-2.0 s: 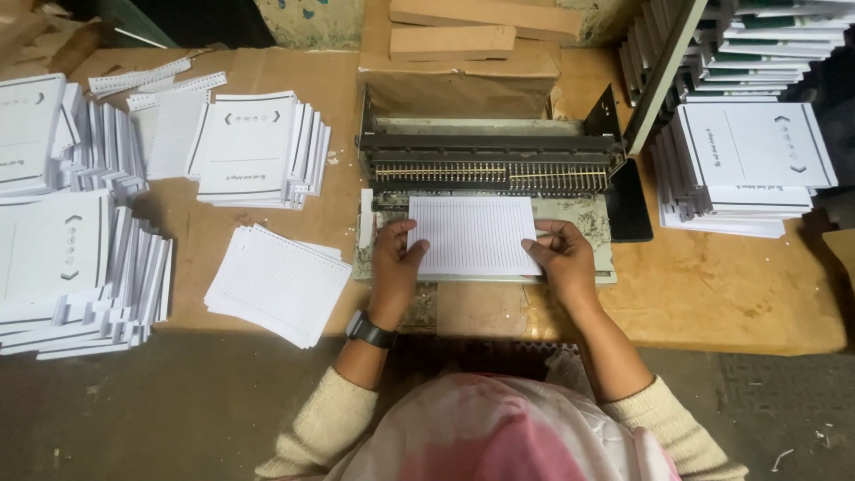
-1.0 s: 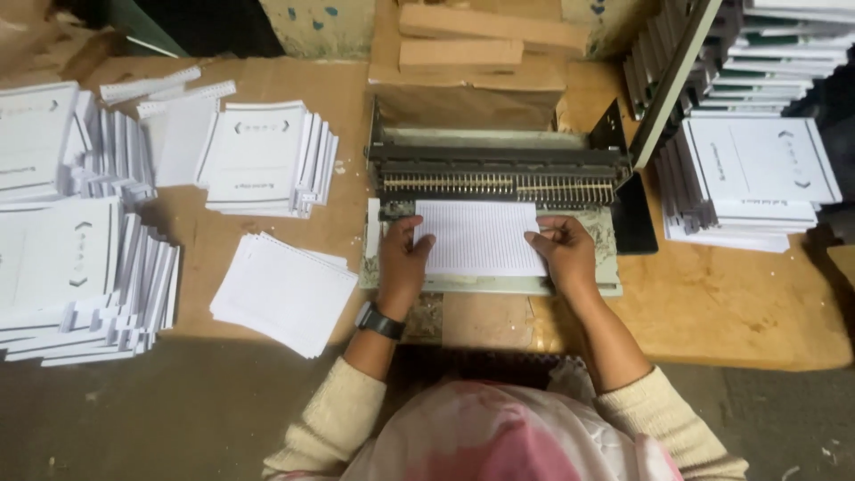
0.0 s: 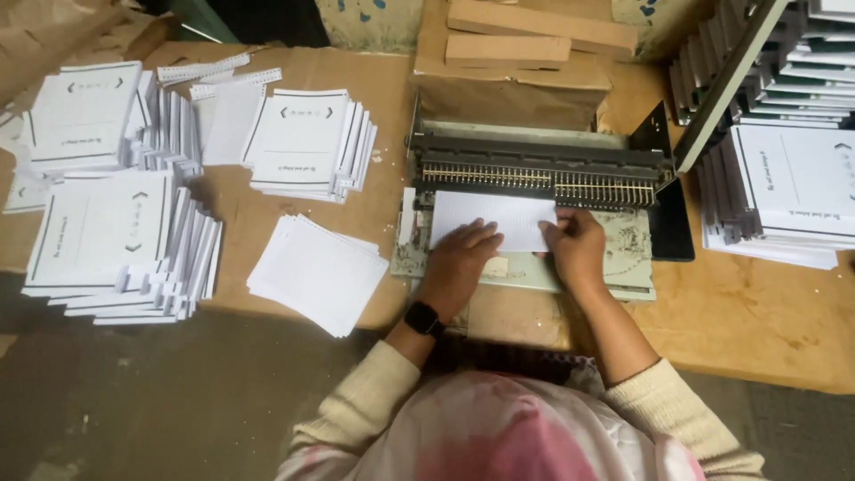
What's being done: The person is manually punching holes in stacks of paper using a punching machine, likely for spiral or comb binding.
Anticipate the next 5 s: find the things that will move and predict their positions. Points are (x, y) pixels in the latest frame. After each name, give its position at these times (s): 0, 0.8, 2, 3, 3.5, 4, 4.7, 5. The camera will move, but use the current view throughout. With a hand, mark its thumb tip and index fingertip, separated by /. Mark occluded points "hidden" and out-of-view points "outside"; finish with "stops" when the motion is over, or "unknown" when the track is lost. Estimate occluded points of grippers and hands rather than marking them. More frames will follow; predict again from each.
punching machine lever: (728, 83) (728, 83) hidden (792, 74) (715, 250) (688, 269) (722, 130) (738, 67)
left hand: (497, 253)/(503, 238) (480, 250)/(486, 228) (495, 294)/(487, 227) (518, 304)/(509, 230) (518, 295)/(509, 224) (518, 301)/(515, 228) (520, 295)/(512, 224) (519, 299)/(508, 225)

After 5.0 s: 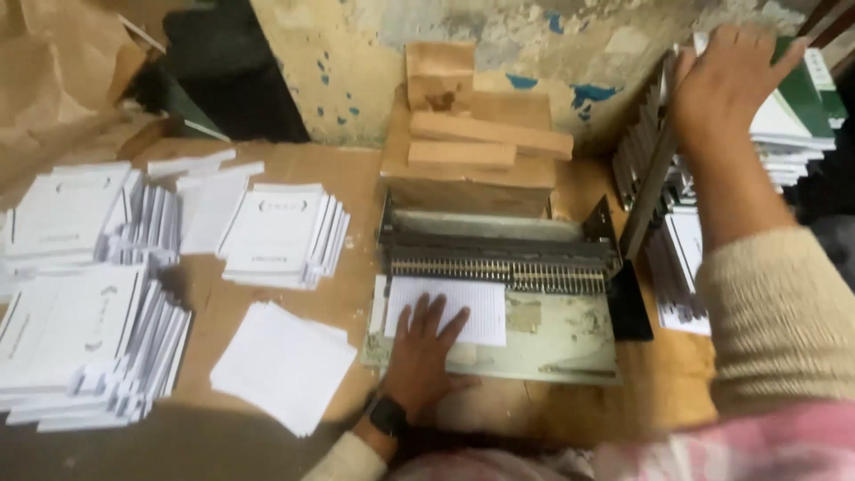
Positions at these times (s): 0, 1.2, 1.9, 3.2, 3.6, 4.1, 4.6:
thin batch of lined sheets: (446, 311) (440, 307) (438, 309) (442, 300) (442, 300) (443, 309) (432, 326)
punching machine lever: (655, 167) (666, 150) stops
short wooden block: (462, 155) (491, 326) (477, 301) (463, 145) stops
long wooden stick: (492, 135) (587, 356) (507, 347) (491, 119) stops
left hand: (481, 381)/(466, 306) (464, 345)/(462, 306) (455, 322)/(438, 277) (436, 161)/(420, 132) (403, 245)/(400, 223) (452, 343)/(451, 315) (358, 381)/(379, 352)
right hand: (703, 51)/(701, 53) (637, 435)/(633, 379) (533, 396)/(534, 356) (530, 137)/(523, 111) (552, 204)/(539, 176) (557, 334)/(514, 331) (561, 364)/(523, 355)

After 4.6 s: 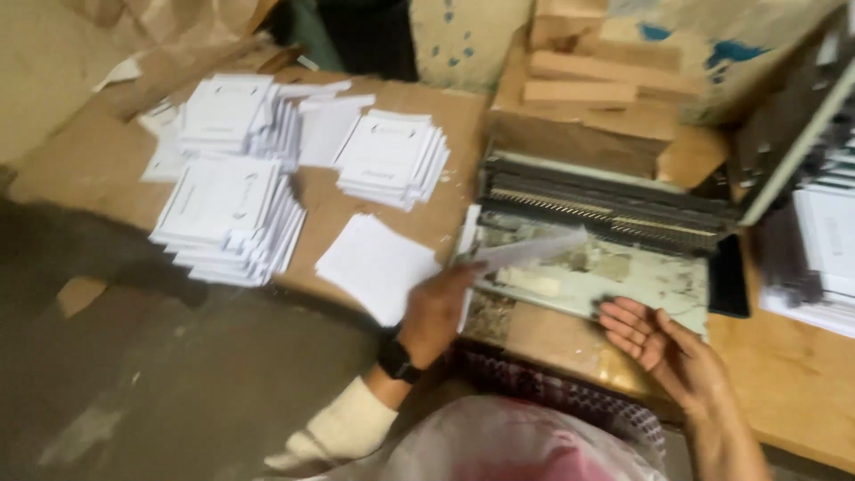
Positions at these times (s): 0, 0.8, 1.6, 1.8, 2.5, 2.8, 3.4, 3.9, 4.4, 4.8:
punched paper stack with printed cover: (377, 266) (371, 268) (394, 268) (462, 262) (585, 255) (587, 243) (588, 258) (579, 263) (424, 239) (385, 139)
left hand: (452, 288)/(476, 266) (364, 302)/(366, 307) (333, 279)/(311, 271) (410, 269)/(406, 249) (529, 245)/(517, 215) (555, 244)/(525, 209) (536, 246)/(515, 218) (521, 270)/(507, 247) (391, 235)/(393, 234) (345, 137)/(347, 134)
right hand: (655, 308)/(611, 299) (427, 286)/(413, 265) (450, 267)/(452, 249) (509, 263)/(515, 253) (621, 274)/(634, 255) (611, 264)/(635, 245) (608, 266)/(629, 258) (604, 268)/(622, 255) (580, 278)/(576, 253) (589, 288)/(584, 263)

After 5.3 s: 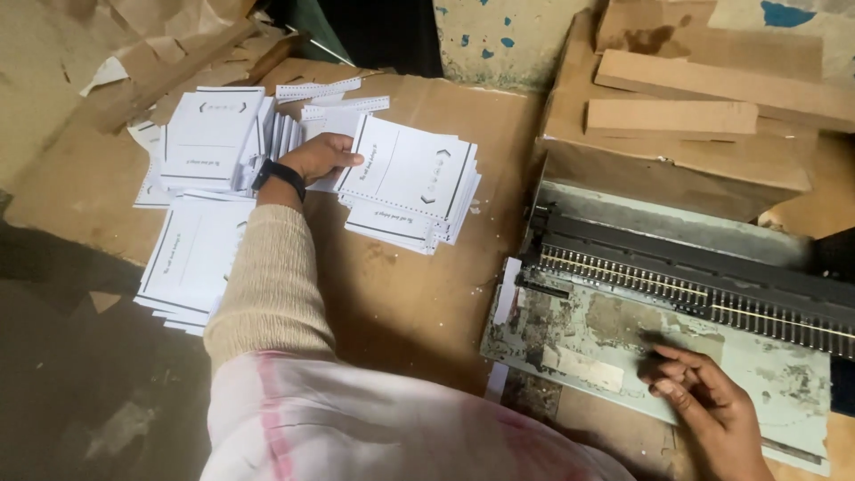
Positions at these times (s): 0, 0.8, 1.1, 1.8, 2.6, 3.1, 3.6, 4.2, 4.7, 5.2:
punched paper stack with printed cover: (407, 166) (405, 161) (400, 163) (394, 179) (393, 178) (396, 174) (408, 158) (407, 177) stops
left hand: (362, 162)/(365, 160) (358, 154)/(364, 147) (347, 151)/(331, 151) (328, 166)/(316, 172) (328, 170)/(323, 171) (336, 167)/(329, 164) (357, 152)/(342, 150) (363, 168)/(362, 164) (329, 182)/(323, 175) (485, 355)/(490, 361)
right hand: (658, 388)/(655, 351) (654, 387)/(651, 350) (655, 385)/(653, 351) (659, 386)/(654, 362) (660, 389)/(658, 351) (660, 390)/(660, 350) (663, 390)/(662, 352) (665, 392)/(664, 356) (655, 380)/(655, 347) (696, 402)/(686, 379)

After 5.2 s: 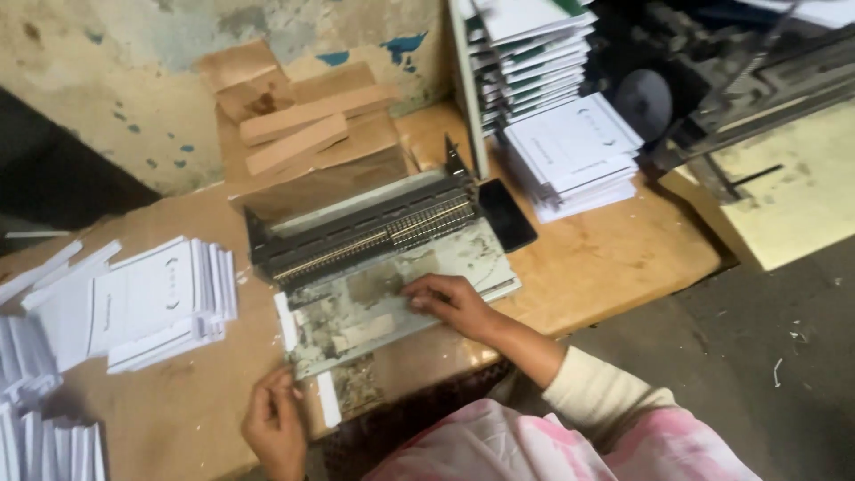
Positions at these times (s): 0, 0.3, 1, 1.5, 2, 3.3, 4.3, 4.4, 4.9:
unpunched paper stack with printed cover: (572, 138) (572, 138) (572, 138) (576, 135) (590, 126) (417, 388) (428, 286) stops
left hand: (278, 379)/(291, 381) (283, 386)/(280, 380) (285, 380)/(283, 375) (287, 379)/(284, 375) (278, 383)/(274, 375) (392, 368)/(405, 321) (391, 291)/(376, 283) (388, 292)/(376, 286) (390, 298)/(378, 296)
right hand: (416, 301)/(407, 292) (545, 232)/(534, 225) (655, 146)/(654, 145) (628, 120)/(649, 128) (633, 138)/(645, 128) (469, 319)/(457, 282) (455, 273)/(468, 253) (453, 272)/(465, 256) (452, 277)/(464, 263)

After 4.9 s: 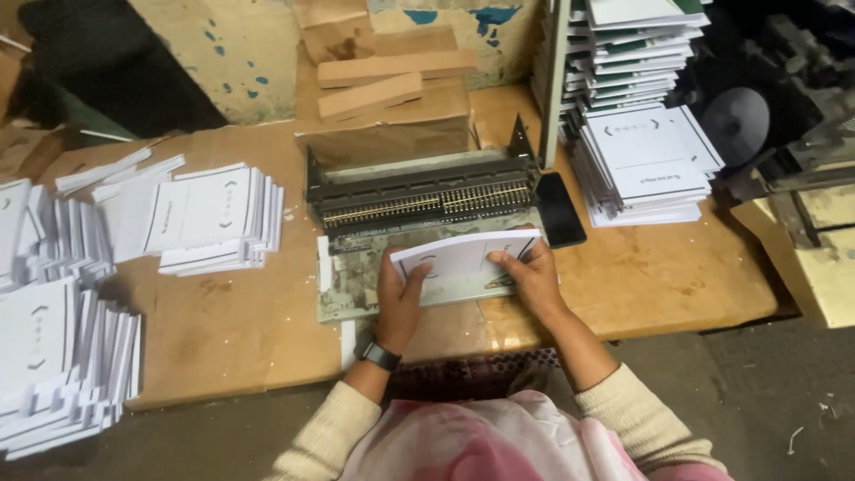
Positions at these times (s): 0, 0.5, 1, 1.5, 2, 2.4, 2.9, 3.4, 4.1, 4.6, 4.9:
unpunched paper stack with printed cover: (466, 258) (471, 261) (614, 308) (615, 295) (626, 290) (624, 291) (622, 293) (613, 292) (649, 297) (489, 254) (480, 252)
left hand: (429, 261)/(418, 256) (438, 268)/(428, 246) (562, 311)/(543, 287) (648, 305)/(652, 297) (715, 285)/(662, 288) (700, 283)/(659, 287) (693, 284)/(658, 287) (668, 287)/(646, 288) (578, 275)/(563, 239) (437, 264)/(430, 249) (419, 266)/(421, 261)
right hand: (491, 256)/(506, 245) (508, 253)/(521, 242) (653, 306)/(668, 303) (659, 288)/(666, 285) (719, 281)/(663, 292) (719, 285)/(660, 282) (716, 290)/(665, 281) (720, 286)/(696, 278) (698, 308)/(704, 297) (527, 253)/(529, 246) (511, 260)/(513, 252)

